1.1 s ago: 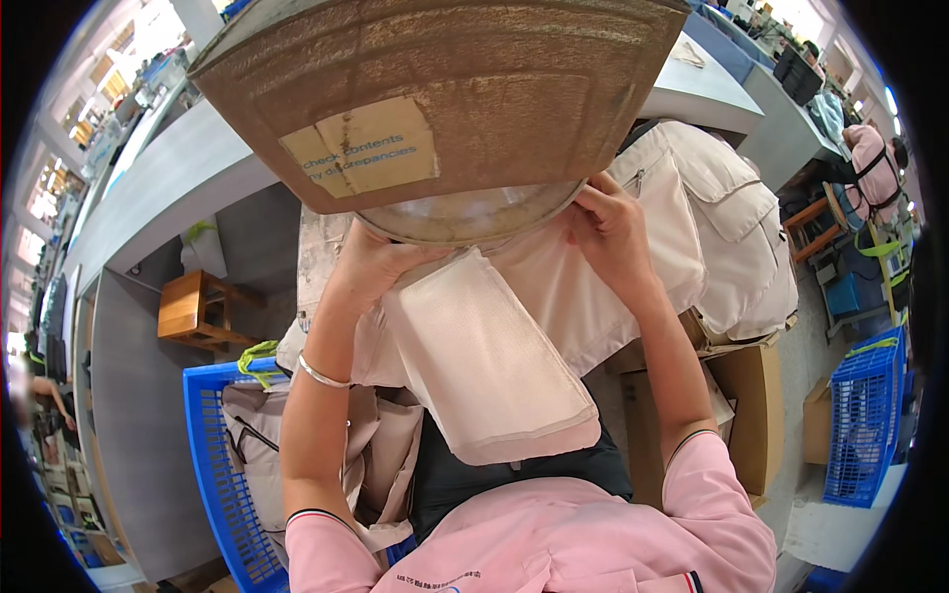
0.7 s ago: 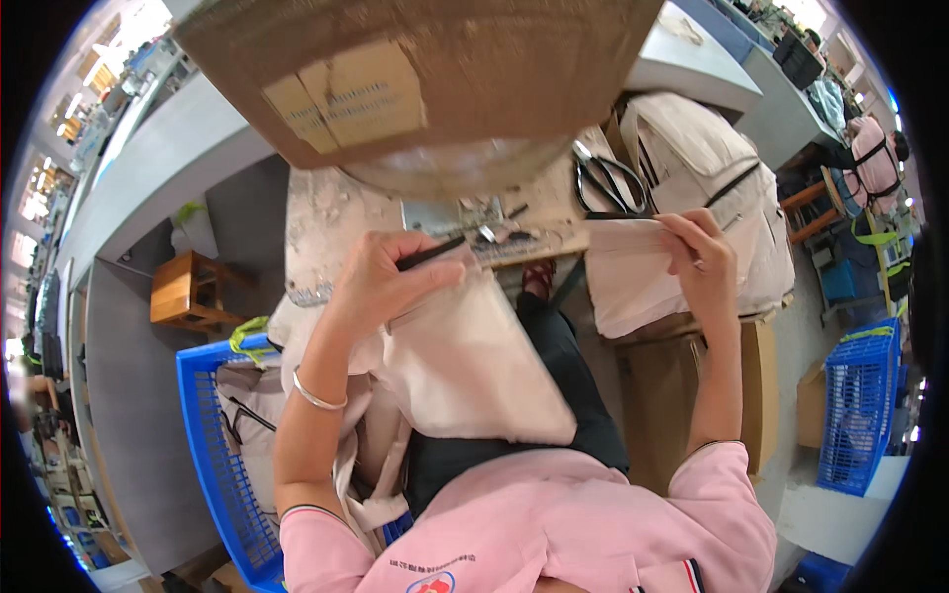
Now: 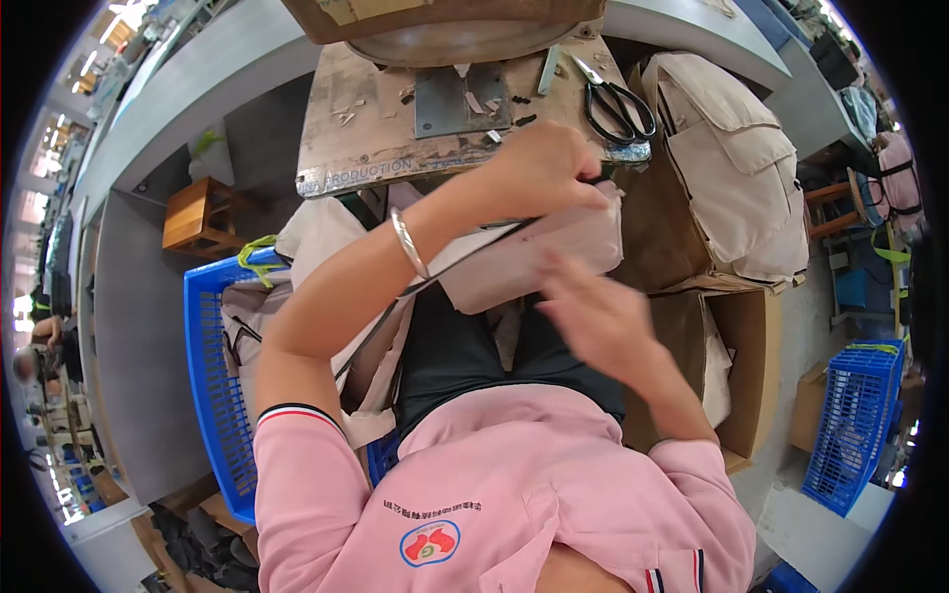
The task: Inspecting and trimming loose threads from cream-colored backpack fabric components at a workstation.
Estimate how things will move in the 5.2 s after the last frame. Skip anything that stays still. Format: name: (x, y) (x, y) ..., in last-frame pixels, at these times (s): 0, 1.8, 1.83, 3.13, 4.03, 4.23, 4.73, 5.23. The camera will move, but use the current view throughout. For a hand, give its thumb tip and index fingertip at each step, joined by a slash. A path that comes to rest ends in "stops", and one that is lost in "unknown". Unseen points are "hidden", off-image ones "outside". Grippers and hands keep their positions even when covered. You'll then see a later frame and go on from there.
cream fabric panel with black trim: (534, 259) (600, 161) (600, 161) (680, 200) hidden hidden hidden hidden
cream fabric panel with black trim: hidden (488, 238) (489, 237) (493, 238) (643, 248) (686, 184) (600, 162) (585, 162)
cream fabric panel with black trim: hidden (354, 350) (354, 350) (354, 350) (354, 350) (499, 328) (441, 234) (443, 208)
left hand: (602, 207)/(566, 185) (468, 127)/(466, 104) (468, 128)/(465, 101) (482, 174)/(456, 176) (590, 201)/(573, 176) (504, 231)/(495, 224) (476, 131)/(474, 116) (468, 103)/(459, 78)
right hand: (556, 305)/(548, 284) (573, 87)/(574, 78) (570, 86)/(572, 77) (716, 178)/(722, 173) (525, 224)/(520, 208) (565, 155)/(567, 148) (548, 86)/(549, 83) (545, 78)/(543, 68)

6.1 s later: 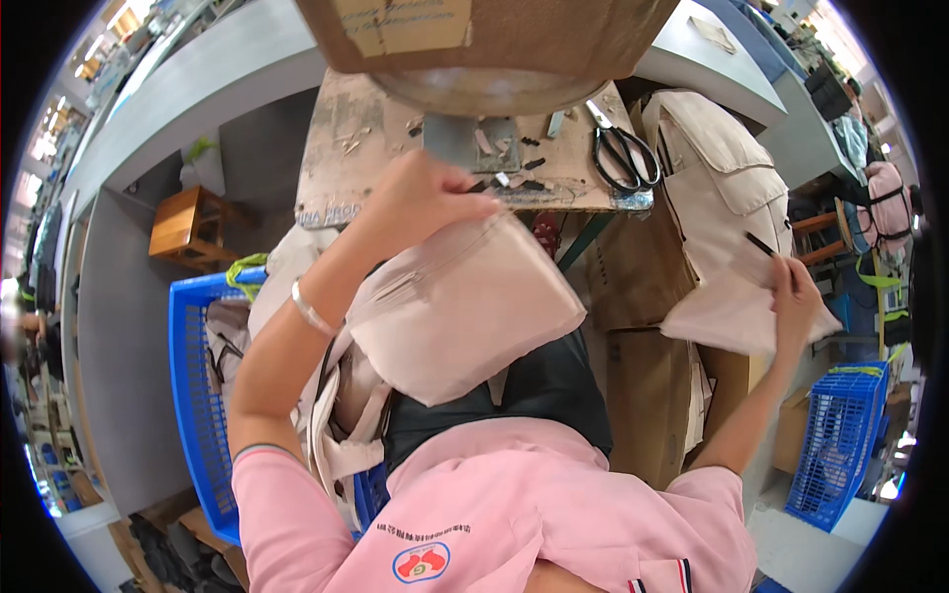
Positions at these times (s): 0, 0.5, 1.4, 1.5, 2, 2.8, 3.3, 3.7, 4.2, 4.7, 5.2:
cream fabric panel with black trim: (469, 307) (537, 338) (635, 238) (627, 217) (594, 177) (627, 210) hidden hidden hidden hidden hidden
cream fabric panel with black trim: hidden (311, 316) (489, 385) (488, 372) (500, 275) (495, 301) (528, 354) (545, 403) (541, 559) (558, 505) (584, 273)
cream fabric panel with black trim: hidden hidden hidden hidden hidden hidden (369, 418) (369, 418) (427, 388) (413, 377) (422, 311)
left hand: (484, 206)/(450, 214) (612, 269)/(578, 253) (505, 296)/(497, 278) (504, 267)/(494, 256) (476, 164)/(473, 150) (487, 216)/(483, 204) (582, 303)/(572, 289) (450, 383)/(451, 382) (585, 510)/(578, 500) (549, 442)/(544, 416) (489, 192)/(491, 180)
right hand: (768, 261)/(769, 263) (493, 325)/(496, 311) (607, 195)/(623, 196) (615, 179)/(628, 175) (595, 133)/(603, 131) (701, 184)/(710, 190) (671, 316)/(682, 280) (634, 348)/(646, 362) (740, 404)/(769, 364) (576, 444)/(589, 418) (537, 190)/(538, 172)

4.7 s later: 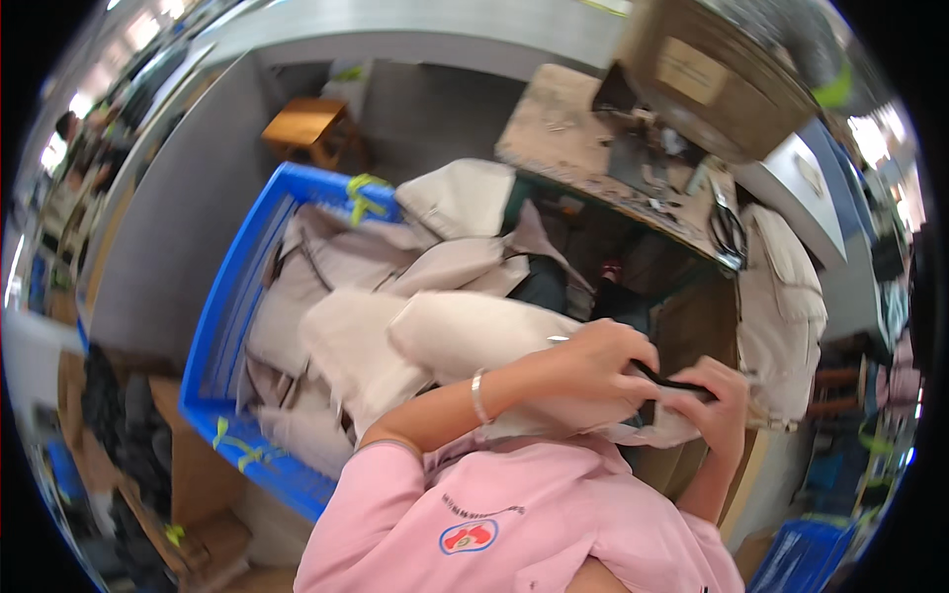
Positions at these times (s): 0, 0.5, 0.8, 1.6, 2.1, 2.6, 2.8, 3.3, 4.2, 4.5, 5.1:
cream fabric panel with black trim: (667, 423) (701, 277) (689, 252) (700, 279) (770, 459) hidden hidden hidden hidden hidden hidden
cream fabric panel with black trim: (489, 344) (522, 292) (526, 282) (494, 304) (514, 333) (549, 330) (573, 346) (602, 373) (658, 289) (668, 284) (779, 436)
cream fabric panel with black trim: hidden (475, 352) (475, 352) (475, 352) (475, 352) (475, 352) (475, 352) (596, 301) (615, 226) (618, 223) (627, 280)
left hand: (650, 388)/(647, 371) (660, 199)/(661, 194) (645, 169)/(644, 171) (632, 203)/(624, 201) (694, 278)/(688, 271) (672, 279)/(664, 279) (576, 297)/(570, 296) (656, 272)/(656, 266) (642, 166)/(640, 153) (637, 146)/(632, 135) (664, 238)/(646, 229)
right hand: (666, 399)/(680, 381) (688, 212)/(691, 202) (666, 183)/(666, 175) (710, 248)/(714, 245) (790, 396)/(793, 396) (692, 309)/(696, 298) (717, 305)/(724, 292) (674, 280)/(683, 274) (688, 180)/(688, 165) (709, 180)/(711, 173) (804, 372)/(808, 374)

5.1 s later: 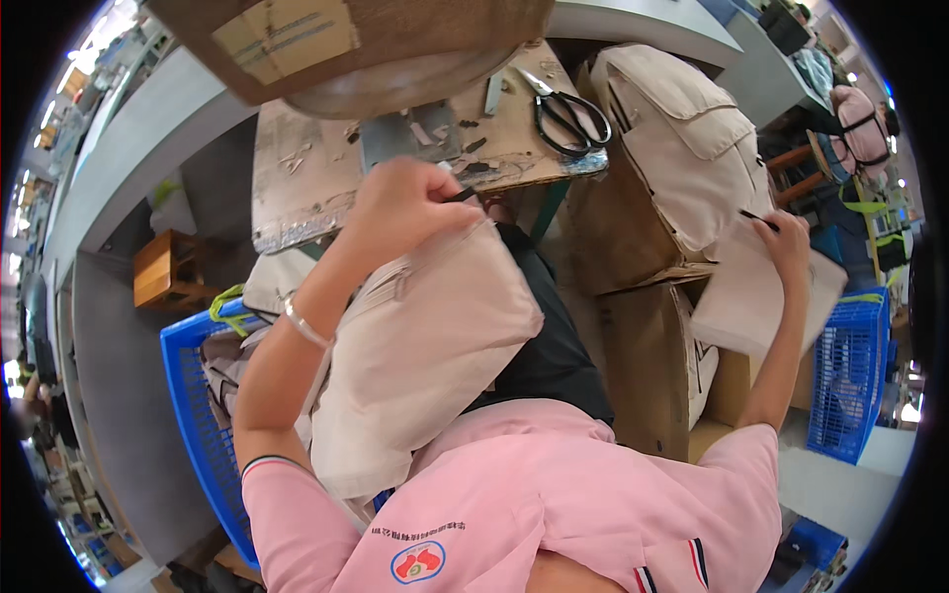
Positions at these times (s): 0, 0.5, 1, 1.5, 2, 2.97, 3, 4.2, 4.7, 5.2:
cream fabric panel with black trim: (440, 323) (454, 397) (496, 397) (618, 326) (504, 194) (489, 124) (508, 130) (732, 385) hidden hidden
cream fabric panel with black trim: hidden hidden (389, 464) (475, 412) (431, 296) (433, 263) (428, 261) (523, 388) (566, 349) (622, 342)
left hand: (473, 213)/(448, 213) (569, 264)/(551, 248) (455, 365)/(455, 360) (546, 286)/(537, 271) (414, 175)/(419, 176) (351, 129)/(354, 117) (354, 134)/(358, 125) (503, 341)/(500, 329) (414, 384)/(414, 379) (529, 350)/(527, 337)
right hand: (757, 223)/(763, 222) (443, 340)/(432, 325) (508, 350)/(507, 332) (631, 242)/(628, 218) (486, 152)/(483, 135) (487, 101)/(476, 82) (505, 112)/(496, 96) (511, 366)/(517, 337) (623, 319)/(626, 309) (558, 335)/(558, 304)

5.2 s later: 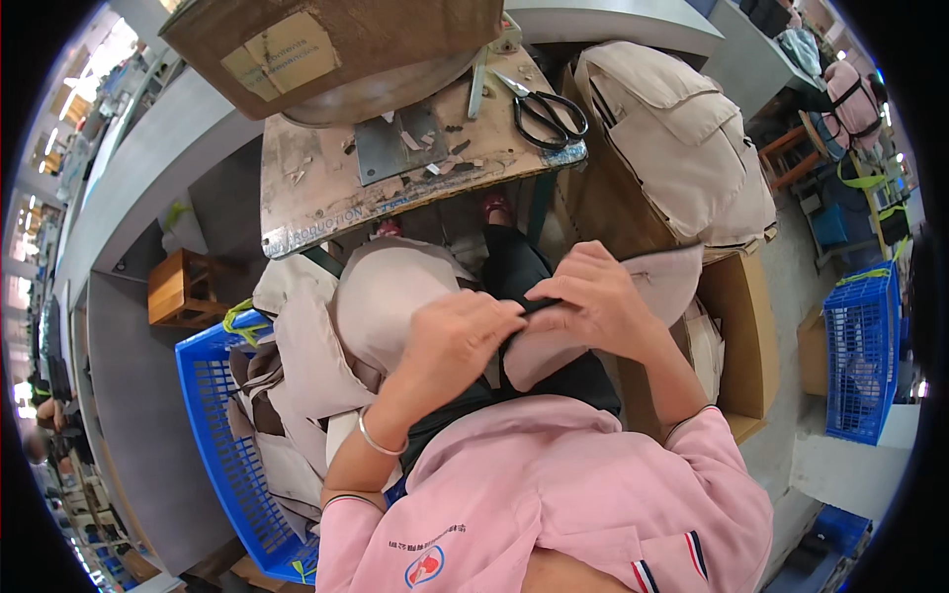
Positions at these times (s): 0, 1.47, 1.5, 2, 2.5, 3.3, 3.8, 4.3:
cream fabric panel with black trim: (608, 314) (523, 167) (530, 167) (765, 301) hidden hidden hidden hidden
cream fabric panel with black trim: (393, 299) (339, 234) (341, 231) (425, 269) (453, 308) (633, 266) (493, 165) (494, 149)
cream fabric panel with black trim: hidden hidden hidden hidden hidden (407, 304) (402, 250) (409, 230)
left hand: (518, 327)/(515, 314) (332, 138)/(326, 146) (345, 150)/(341, 157) (527, 281)/(530, 278) (604, 312)/(615, 305) (481, 344)/(494, 311) (396, 171)/(410, 175) (381, 143)/(388, 136)
right hand: (544, 311)/(542, 281) (489, 97)/(490, 89) (497, 112)/(497, 103) (762, 211)/(768, 200) (496, 368)/(472, 358) (565, 260)/(570, 259) (500, 119)/(503, 114) (483, 94)/(484, 89)

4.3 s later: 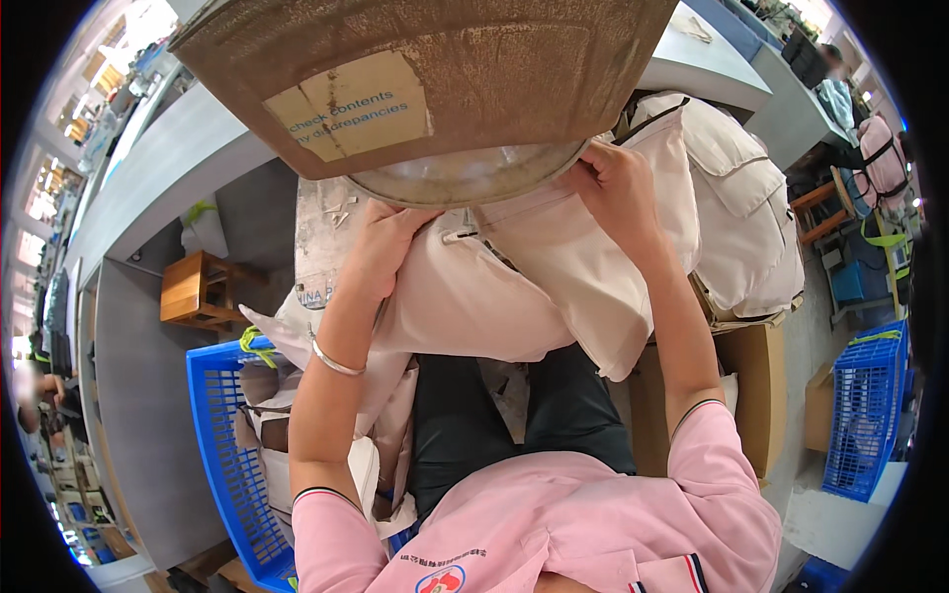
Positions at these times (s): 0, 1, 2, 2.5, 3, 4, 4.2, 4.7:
cream fabric panel with black trim: (593, 267) (769, 338) (732, 454) hidden hidden hidden hidden hidden
cream fabric panel with black trim: (463, 304) (529, 374) (565, 413) (607, 399) (619, 393) (580, 279) (579, 278) (573, 271)
cream fabric panel with black trim: hidden hidden (333, 400) (333, 400) (487, 443) (463, 335) (459, 336) (454, 343)
left hand: (441, 203)/(447, 192) (522, 297)/(518, 286) (579, 359)/(580, 348) (468, 426)/(432, 368) (491, 350)/(489, 330) (434, 195)/(435, 177) (436, 191)/(439, 178) (448, 198)/(457, 197)
right hand: (560, 163)/(560, 156) (806, 322)/(811, 313) (624, 424)/(620, 410) (510, 403)/(504, 395) (631, 302)/(634, 293) (559, 164)/(558, 165) (560, 169)/(562, 170) (562, 178)/(565, 178)

